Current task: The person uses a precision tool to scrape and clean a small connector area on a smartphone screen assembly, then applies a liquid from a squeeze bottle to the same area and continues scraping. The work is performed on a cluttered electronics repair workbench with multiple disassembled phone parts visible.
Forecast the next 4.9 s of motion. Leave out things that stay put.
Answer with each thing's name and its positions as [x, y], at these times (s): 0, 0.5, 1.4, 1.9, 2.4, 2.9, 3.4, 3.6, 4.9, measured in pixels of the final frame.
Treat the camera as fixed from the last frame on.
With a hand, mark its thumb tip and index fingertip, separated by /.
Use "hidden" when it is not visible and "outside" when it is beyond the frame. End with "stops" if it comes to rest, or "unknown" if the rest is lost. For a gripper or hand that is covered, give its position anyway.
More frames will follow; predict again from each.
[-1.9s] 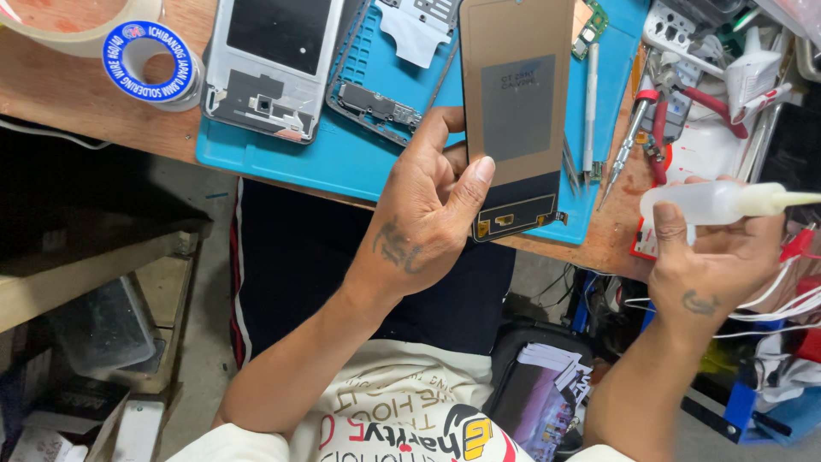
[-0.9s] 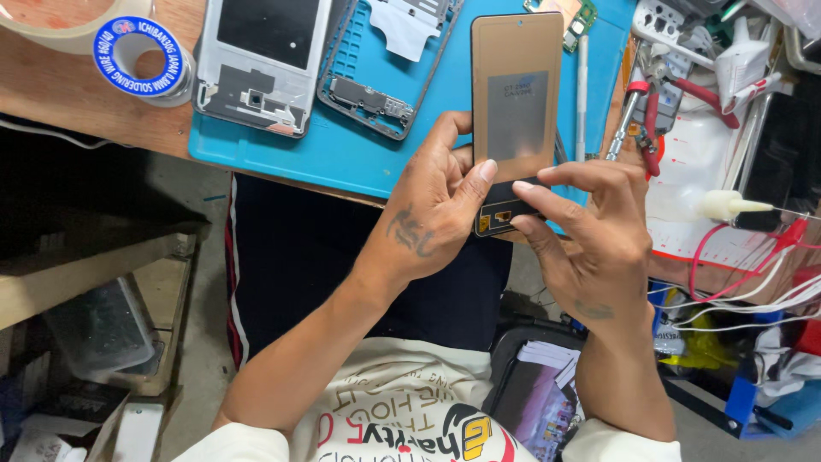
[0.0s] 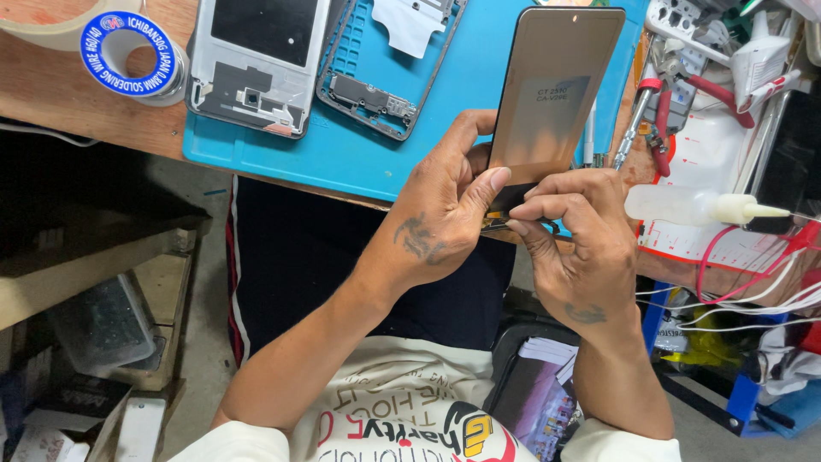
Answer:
copper-backed phone screen assembly: [549, 118] [546, 116] [539, 114] [536, 114] [527, 112] [523, 108] [536, 111] [541, 111] [553, 120]
left hand: [506, 172]/[517, 124] [507, 170]/[518, 122] [501, 165]/[510, 123] [499, 162]/[512, 120] [494, 174]/[506, 120] [485, 201]/[500, 107] [494, 198]/[513, 101] [495, 201]/[517, 100] [499, 200]/[529, 106]
right hand: [508, 218]/[525, 211] [508, 219]/[526, 212] [511, 231]/[523, 230] [510, 235]/[522, 234] [508, 248]/[527, 240] [534, 249]/[538, 233] [550, 223]/[566, 204] [547, 229]/[567, 203] [573, 191]/[593, 168]

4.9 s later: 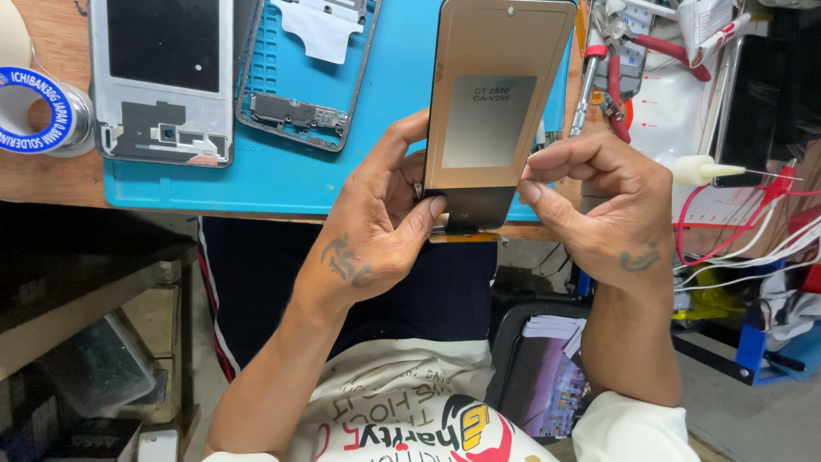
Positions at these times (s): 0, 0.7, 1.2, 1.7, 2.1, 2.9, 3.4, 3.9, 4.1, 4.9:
copper-backed phone screen assembly: [489, 119] [491, 122] [491, 123] [490, 123] [493, 123] [494, 123] [488, 121] [564, 140] [612, 176] [490, 124]
left hand: [446, 209]/[456, 111] [444, 208]/[456, 112] [443, 206]/[456, 111] [444, 207]/[456, 113] [445, 206]/[458, 114] [439, 206]/[455, 110] [428, 213]/[445, 113] [445, 229]/[473, 172] [447, 249]/[506, 189] [450, 231]/[435, 131]
right hand: [526, 186]/[542, 160] [522, 187]/[536, 165] [522, 187]/[535, 162] [524, 189]/[534, 164] [527, 188]/[537, 166] [521, 189]/[533, 177] [510, 192]/[526, 167] [519, 198]/[544, 186] [525, 196]/[552, 180] [516, 177]/[532, 188]

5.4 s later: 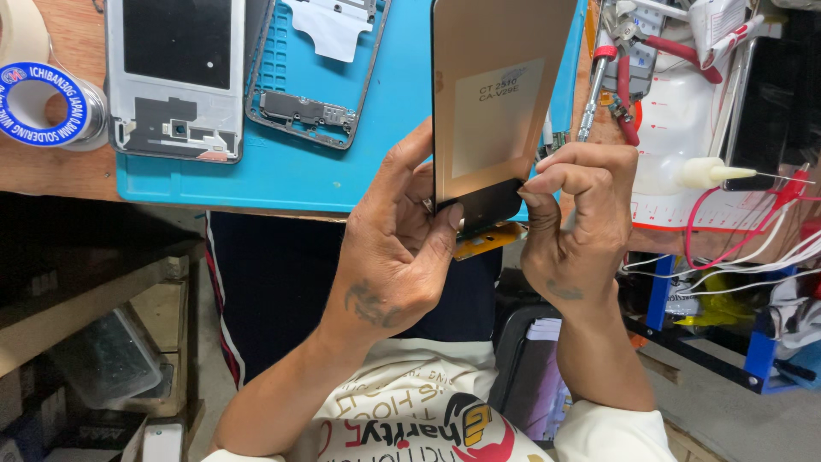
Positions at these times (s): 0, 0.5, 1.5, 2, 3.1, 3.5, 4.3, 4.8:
copper-backed phone screen assembly: [495, 113] [481, 105] [493, 112] [463, 114] [467, 109] [469, 109] [465, 114] [462, 109]
left hand: [457, 223]/[443, 120] [450, 196]/[439, 107] [449, 196]/[443, 119] [446, 169]/[442, 96] [468, 141]/[437, 58] [488, 146]/[449, 76] [480, 203]/[461, 101] [480, 196]/[451, 117]
right hand: [523, 173]/[539, 179] [514, 188]/[539, 188] [502, 210]/[534, 187] [537, 180]/[557, 165] [536, 164]/[547, 153] [533, 164]/[548, 156] stops

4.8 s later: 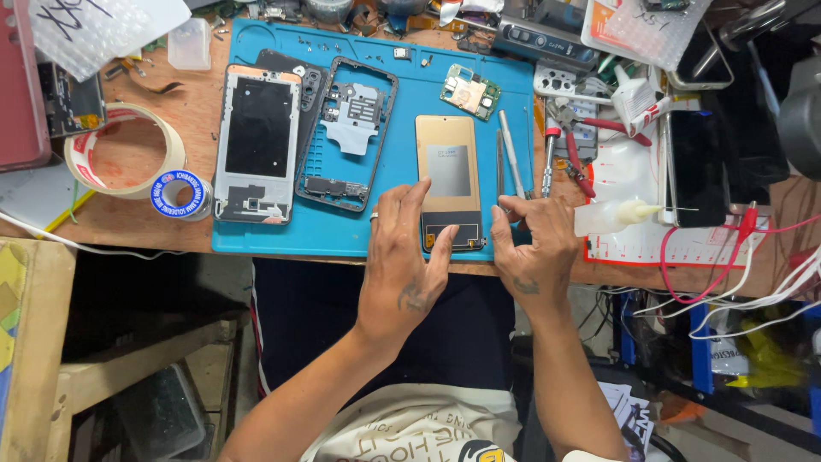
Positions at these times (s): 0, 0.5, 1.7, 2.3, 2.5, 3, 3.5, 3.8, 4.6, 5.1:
metal tweezers: [500, 163] [500, 163] [556, 173] [533, 239] [534, 241] [552, 246] [523, 185] [512, 163] hidden hidden
silver precision craft knife: [511, 155] [511, 155] [511, 155] [511, 155] [511, 155] [511, 155] [511, 155] [511, 155] [505, 139] [513, 132]
left hand: [451, 230]/[424, 179] [442, 241]/[437, 190] [448, 257]/[445, 245] [449, 265]/[444, 252] [449, 265]/[443, 252] [454, 266]/[443, 249] [457, 266]/[441, 246] [453, 267]/[435, 249] [448, 267]/[437, 249] [437, 267]/[438, 252]
right hand: [496, 211]/[506, 199] [497, 212]/[505, 197] [528, 208]/[523, 206] [486, 229]/[500, 220] [489, 229]/[503, 221] [525, 219]/[530, 199] [526, 157]/[518, 128] [524, 147]/[509, 123] [511, 149]/[519, 131] [518, 154]/[527, 126]

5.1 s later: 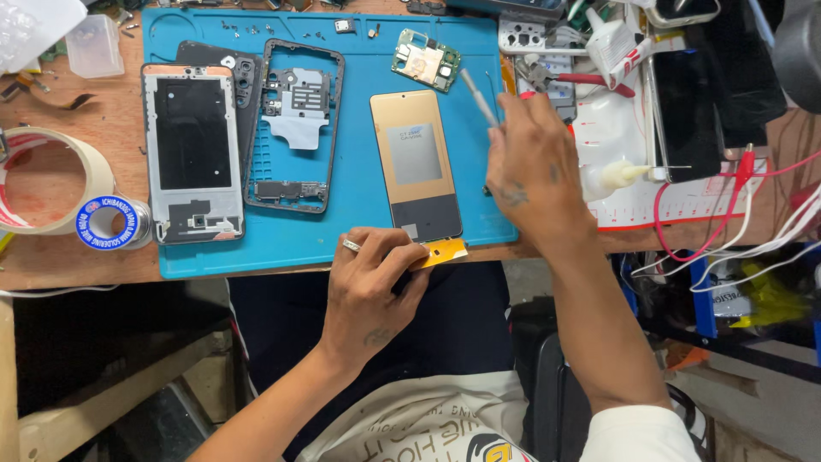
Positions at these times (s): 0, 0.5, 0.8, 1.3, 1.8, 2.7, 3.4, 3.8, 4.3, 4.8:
silver precision craft knife: [485, 108] [512, 211] [514, 206] [511, 216] stops
right hand: [493, 134]/[499, 101] [490, 212]/[507, 197] [484, 216]/[486, 206] [465, 225]/[483, 213] stops

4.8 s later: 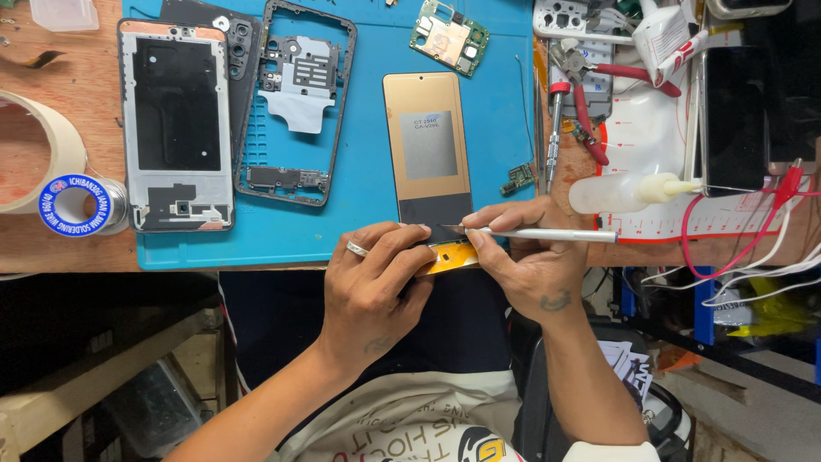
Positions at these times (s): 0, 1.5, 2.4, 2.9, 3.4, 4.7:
silver precision craft knife: [534, 234] [518, 254] [518, 263] stops
right hand: [478, 232]/[499, 224] [478, 238]/[476, 230] [472, 242]/[476, 231] [478, 246]/[483, 240] stops

